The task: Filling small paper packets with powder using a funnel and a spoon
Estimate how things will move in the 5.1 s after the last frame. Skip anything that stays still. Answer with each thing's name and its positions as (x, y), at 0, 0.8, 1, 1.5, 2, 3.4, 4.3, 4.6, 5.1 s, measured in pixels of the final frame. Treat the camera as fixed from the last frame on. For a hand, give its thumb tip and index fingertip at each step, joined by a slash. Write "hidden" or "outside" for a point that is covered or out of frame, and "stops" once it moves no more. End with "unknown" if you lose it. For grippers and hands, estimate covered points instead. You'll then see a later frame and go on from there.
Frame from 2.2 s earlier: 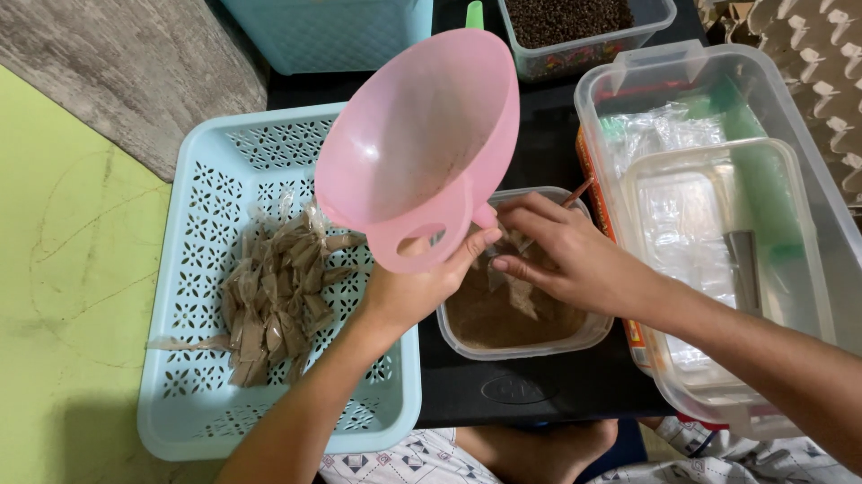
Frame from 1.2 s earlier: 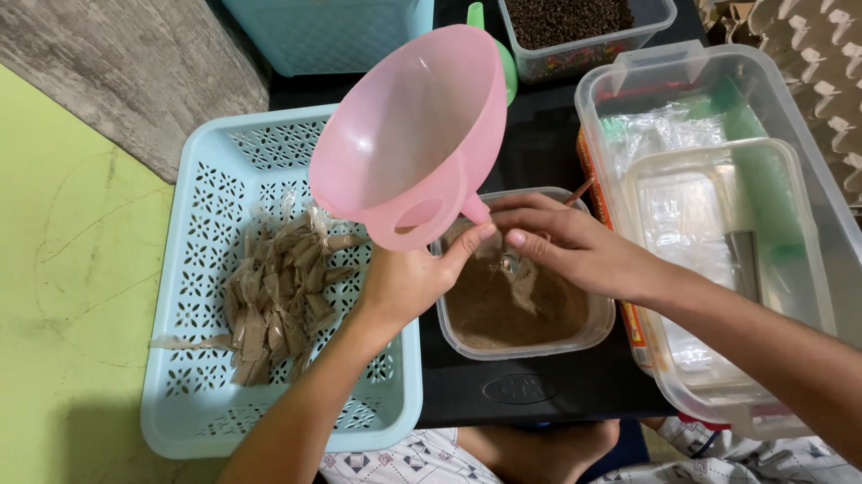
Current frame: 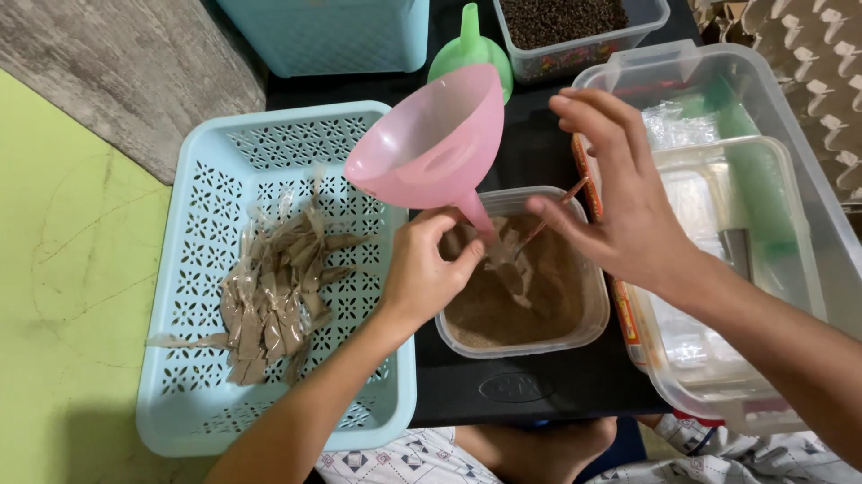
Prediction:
pink plastic funnel: (431, 142) (540, 137) (585, 93) (515, 225) (495, 249) stops
small clear packet of brown powder: (494, 251) (470, 253) (459, 251) hidden hidden (501, 234) (511, 223) (508, 214) (502, 250)
left hand: (479, 245)/(485, 234) (507, 249)/(499, 228) (495, 243)/(494, 233) (434, 224)/(446, 222) (480, 254)/(490, 207) (503, 247)/(515, 221) (488, 238)/(492, 230) (490, 230)/(484, 199) (517, 262)/(503, 251)
right hand: (531, 196)/(558, 104) (573, 206)/(639, 152) (590, 187)/(665, 126) (535, 271)/(524, 224) (503, 300)/(475, 245) (535, 201)/(538, 217) (556, 184)/(563, 190) (540, 191)/(552, 197) (525, 225)/(527, 240)

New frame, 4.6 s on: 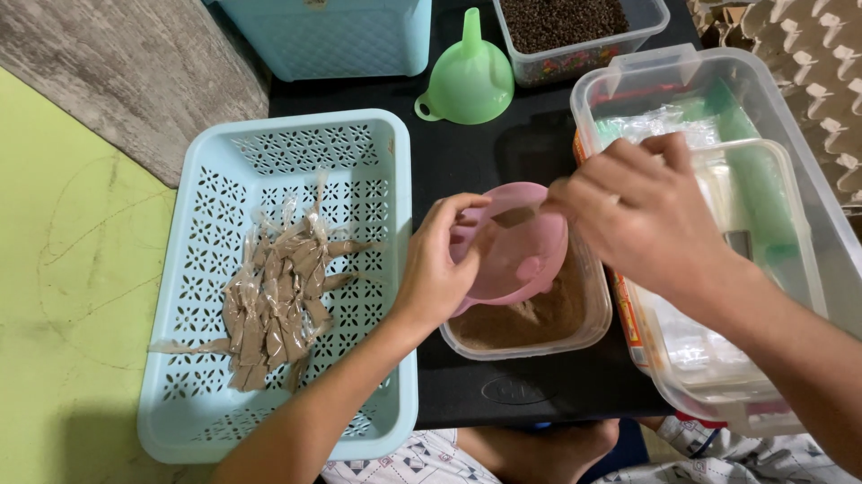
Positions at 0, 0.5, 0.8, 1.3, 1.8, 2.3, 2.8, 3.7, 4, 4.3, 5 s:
small clear packet of brown powder: (513, 216) (507, 252) (507, 242) (499, 241) (501, 242) (494, 248) (503, 252) (502, 251) (498, 245) (495, 233) (512, 224)
left hand: (495, 233)/(489, 203) (523, 264)/(508, 254) (493, 244)/(510, 239) (499, 253)/(515, 218) (501, 254)/(509, 231) (481, 251)/(507, 233) (504, 253)/(496, 270) (491, 240)/(496, 222) (480, 226)/(487, 209) (478, 225)/(486, 209) (501, 236)/(506, 222)
right hand: (545, 194)/(557, 200) (530, 226)/(532, 241) (535, 207)/(531, 217) (535, 212)/(500, 205) (548, 197)/(531, 213) (529, 237)/(482, 213) (541, 205)/(537, 231) (547, 197)/(543, 220) (536, 229)/(529, 245) (523, 270)/(500, 252) (521, 233)/(512, 231)

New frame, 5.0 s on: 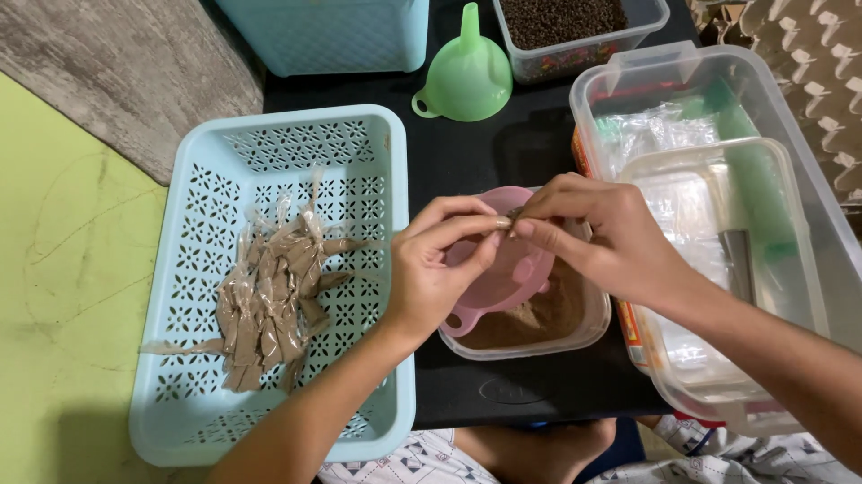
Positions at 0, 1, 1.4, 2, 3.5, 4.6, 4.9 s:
small clear packet of brown powder: (510, 222) (539, 266) (539, 279) (530, 268) (508, 261) (502, 247) (508, 258)
left hand: (499, 234)/(505, 220) (525, 258)/(521, 247) (524, 272)/(520, 257) (521, 256)/(515, 245) (500, 243)/(499, 229) (493, 229)/(494, 222) (505, 242)/(507, 238)
right hand: (519, 231)/(511, 229) (522, 250)/(515, 237) (524, 264)/(518, 247) (522, 250)/(517, 235) (505, 235)/(517, 233) (512, 224)/(511, 216) (518, 229)/(514, 224)

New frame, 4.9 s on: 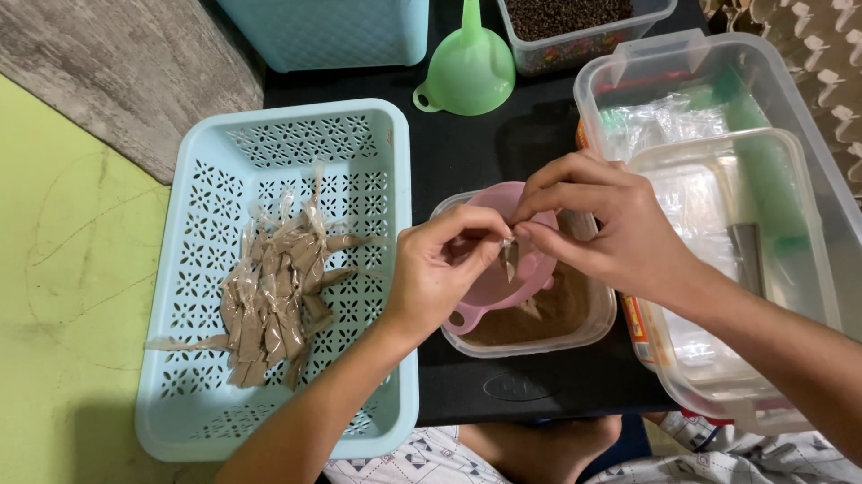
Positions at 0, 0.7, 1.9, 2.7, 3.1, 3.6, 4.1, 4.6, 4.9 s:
small clear packet of brown powder: (509, 257) (522, 266) (505, 256) (512, 243) (508, 242) (475, 219) (292, 233) hidden hidden
left hand: (507, 241)/(508, 236) (510, 260)/(522, 255) (503, 241)/(515, 210) (508, 235)/(511, 278) (501, 229)/(507, 283) (475, 235)/(502, 240) (308, 234)/(297, 198) (457, 215)/(455, 159) (493, 225)/(502, 181)
right hand: (519, 227)/(515, 222) (540, 235)/(530, 242) (526, 227)/(525, 227) (559, 188)/(543, 210) (560, 176)/(555, 191) (560, 165)/(547, 166) (554, 176)/(541, 177) (554, 189)/(547, 192) (578, 182)/(583, 175)

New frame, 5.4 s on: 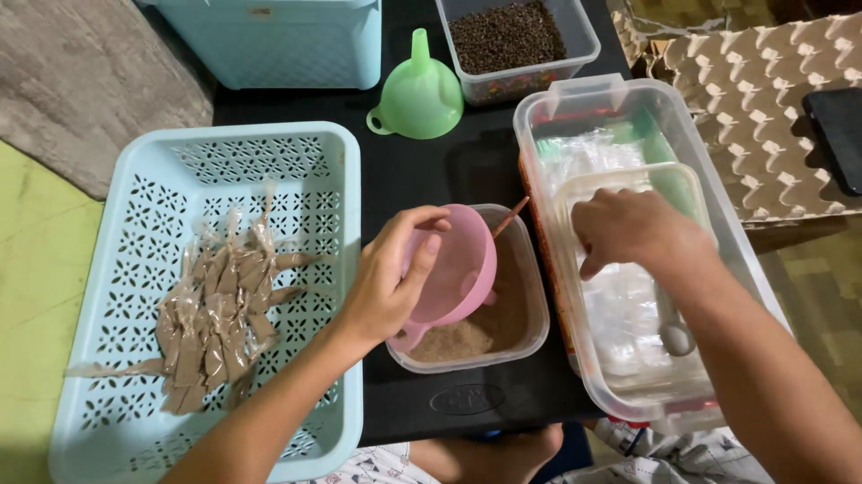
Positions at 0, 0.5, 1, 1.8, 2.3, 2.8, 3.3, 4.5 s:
small empty clear plastic packet: hidden hidden (551, 224) (399, 267) (438, 282) (460, 254) (466, 261) (459, 269)
left hand: (435, 240)/(448, 215) (431, 234)/(447, 218) (429, 237)/(440, 266) (412, 222)/(465, 238) (463, 286)/(452, 296) (448, 255)/(458, 263) (451, 257)/(456, 264) (454, 262)/(452, 278)
right hand: (582, 273)/(593, 248) (573, 250)/(587, 243) (554, 166)/(545, 180) (436, 324)/(445, 318) (446, 288)/(439, 289) (464, 238)/(458, 237) (475, 238)/(484, 249) (458, 247)/(458, 244)

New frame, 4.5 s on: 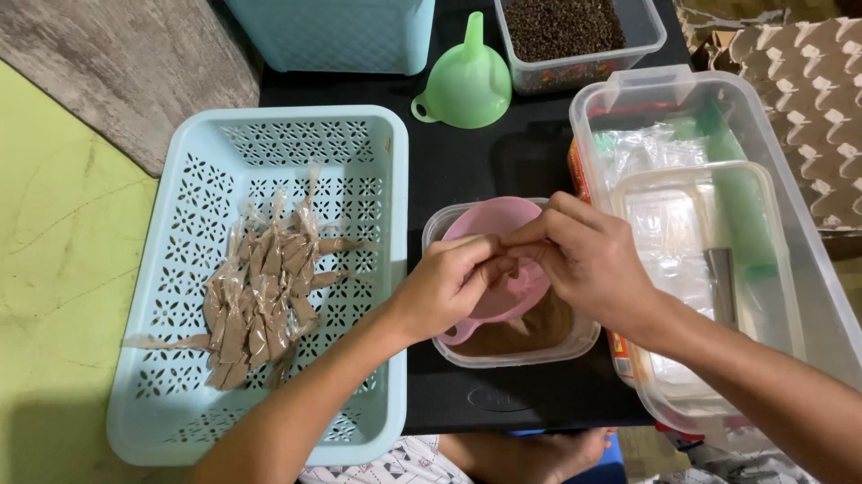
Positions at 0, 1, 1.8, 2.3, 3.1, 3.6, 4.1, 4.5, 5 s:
pink plastic funnel: (494, 261) (494, 261) (494, 261) (494, 261) (494, 261) (494, 261) (494, 261) (494, 261) (535, 242)
small empty clear plastic packet: (512, 263) (507, 266) (517, 253) (517, 237) (518, 237) (513, 238) (476, 269) (468, 249) (436, 239)
left hand: (508, 256)/(504, 272) (496, 249)/(495, 271) (497, 245)/(500, 270) (493, 247)/(502, 261) (502, 247)/(506, 249) (509, 258)/(511, 229) (452, 287)/(460, 276) (457, 250)/(470, 229) (438, 236)/(436, 225)
right hand: (511, 240)/(511, 237) (507, 250)/(514, 253) (514, 228)/(520, 232) (512, 240)/(516, 206) (524, 237)/(541, 219) (539, 219)/(528, 222) (509, 275)/(495, 259) (544, 267)/(516, 248) (559, 281)/(566, 278)

